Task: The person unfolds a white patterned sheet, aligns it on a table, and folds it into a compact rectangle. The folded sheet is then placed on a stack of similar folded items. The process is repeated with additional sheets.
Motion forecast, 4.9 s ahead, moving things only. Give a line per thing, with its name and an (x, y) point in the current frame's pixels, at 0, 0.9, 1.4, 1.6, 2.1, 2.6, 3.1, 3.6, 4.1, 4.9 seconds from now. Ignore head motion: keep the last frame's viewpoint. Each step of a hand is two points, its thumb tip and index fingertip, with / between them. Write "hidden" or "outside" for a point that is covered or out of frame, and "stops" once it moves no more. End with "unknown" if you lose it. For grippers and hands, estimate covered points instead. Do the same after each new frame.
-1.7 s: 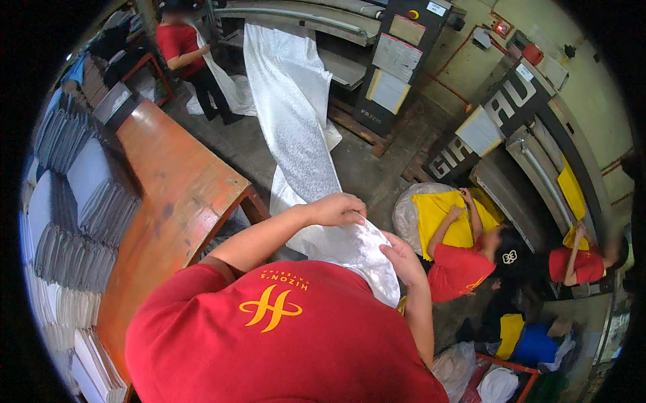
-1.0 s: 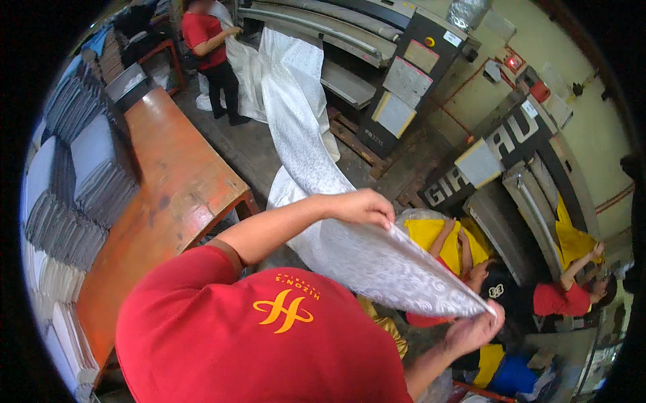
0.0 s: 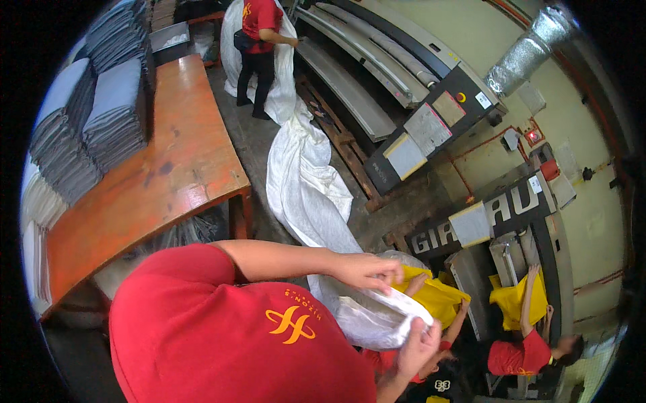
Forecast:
white patterned sheet: (318, 222) (324, 233) (329, 312) (300, 323) (167, 302) (187, 322) (177, 319) (206, 282) (248, 252) (245, 308)
left hand: (386, 290)/(389, 285) (387, 271)/(387, 269) (373, 281)/(380, 255) (288, 303)/(296, 282) (181, 308)/(186, 303) (136, 297)/(139, 292) (167, 294)/(167, 291) (186, 333)/(184, 330) (190, 318)/(189, 311) (222, 274)/(220, 269)
right hand: (420, 322)/(422, 319) (439, 299)/(450, 285) (430, 261)/(430, 254) (520, 237)/(543, 206) unknown

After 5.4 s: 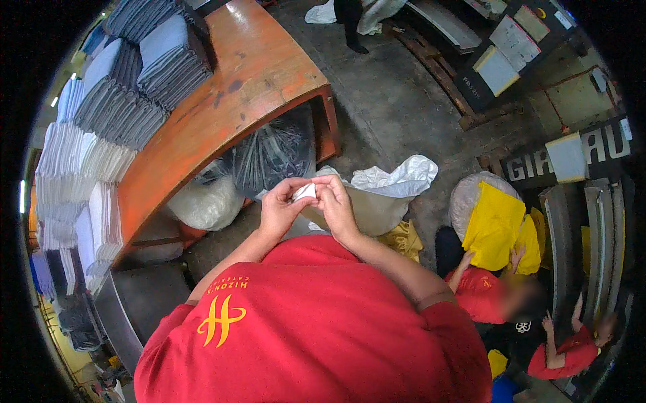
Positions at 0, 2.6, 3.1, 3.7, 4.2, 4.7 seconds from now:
white patterned sheet: (368, 204) (144, 218) (153, 203) (147, 248) (166, 171) (138, 151)
right hand: (318, 185)/(315, 180) (264, 209)/(262, 203) (252, 185)/(248, 181) (239, 135)/(232, 136) unknown

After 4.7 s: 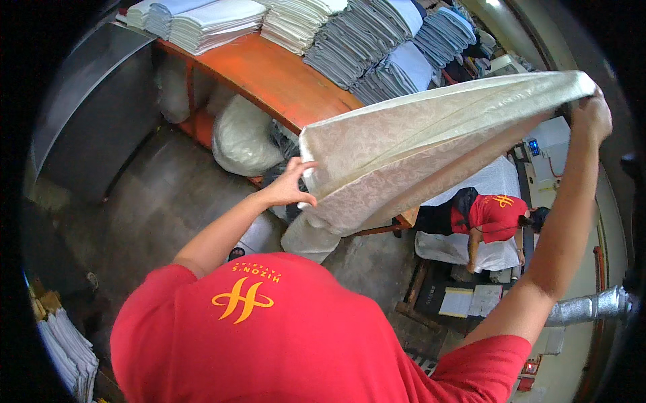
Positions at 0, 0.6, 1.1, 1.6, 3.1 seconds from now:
white patterned sheet: (414, 151) (426, 214) (392, 211) (404, 198) (432, 256)
left hand: (310, 195)/(314, 164) (301, 206)/(300, 202) (290, 91)/(298, 86) outside (474, 229)/(480, 230)
right hand: (582, 96)/(588, 84) (599, 180)/(600, 179) (527, 245)/(529, 247) (496, 274)/(492, 270) (428, 266)/(433, 266)

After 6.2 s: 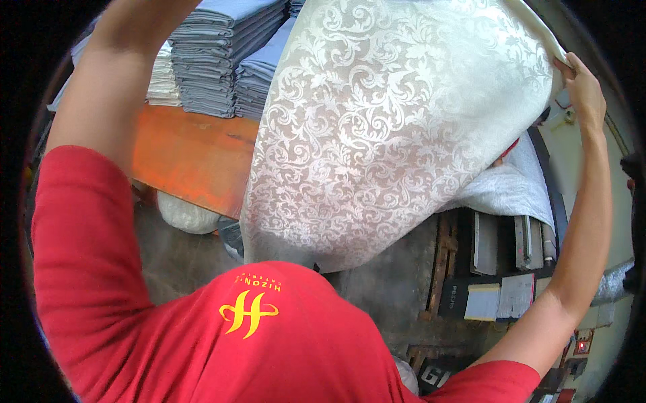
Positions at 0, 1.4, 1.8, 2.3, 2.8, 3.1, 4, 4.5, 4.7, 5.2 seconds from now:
white patterned sheet: (373, 131) (327, 182) (321, 191) (318, 204) (318, 229) (368, 292) (512, 76) (311, 225) (314, 219) (329, 189)
right hand: (556, 58)/(563, 52) (363, 274)/(359, 278) (355, 276)/(360, 276) (352, 277)/(350, 279) (396, 276)/(392, 269) (598, 324)/(600, 278) unknown

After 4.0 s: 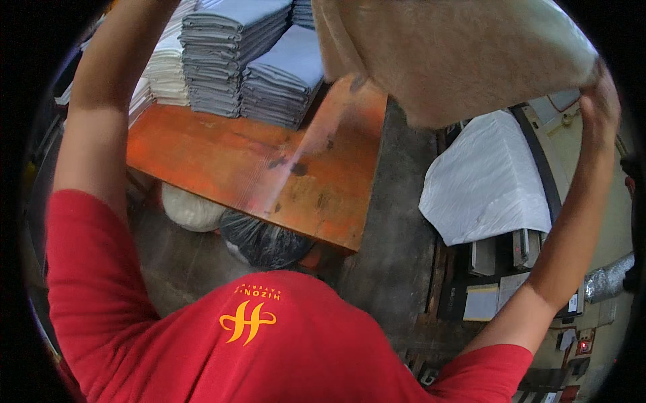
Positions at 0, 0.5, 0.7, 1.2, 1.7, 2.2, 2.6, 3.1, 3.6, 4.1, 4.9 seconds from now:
white patterned sheet: (454, 55) (308, 203) (311, 205) (324, 178) (330, 174) (335, 173) (332, 178) (331, 181) (335, 176) (363, 128) (323, 191)

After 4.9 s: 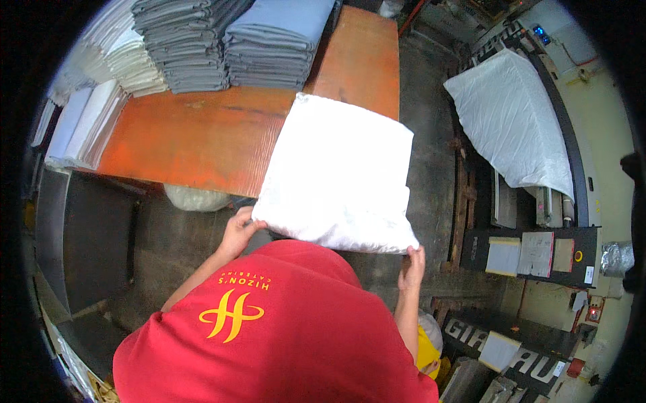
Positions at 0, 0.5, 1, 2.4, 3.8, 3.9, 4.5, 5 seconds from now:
white patterned sheet: (341, 176) (331, 205) (348, 165) (311, 181) (316, 184) (315, 184) (320, 175) (316, 177)
left hand: (264, 222)/(265, 211) (246, 233)/(247, 219) (291, 142)/(286, 135) (243, 189)/(236, 184) (249, 180)/(242, 176) (249, 178)/(239, 171) (261, 151)/(254, 148) (269, 126)/(260, 119)
right hand: (413, 246)/(414, 244) (428, 273)/(432, 254) (414, 170)/(418, 172) (375, 208)/(386, 199) (369, 225)/(383, 219) (371, 223)/(384, 218) (386, 203)/(395, 200) (381, 149)/(391, 149)

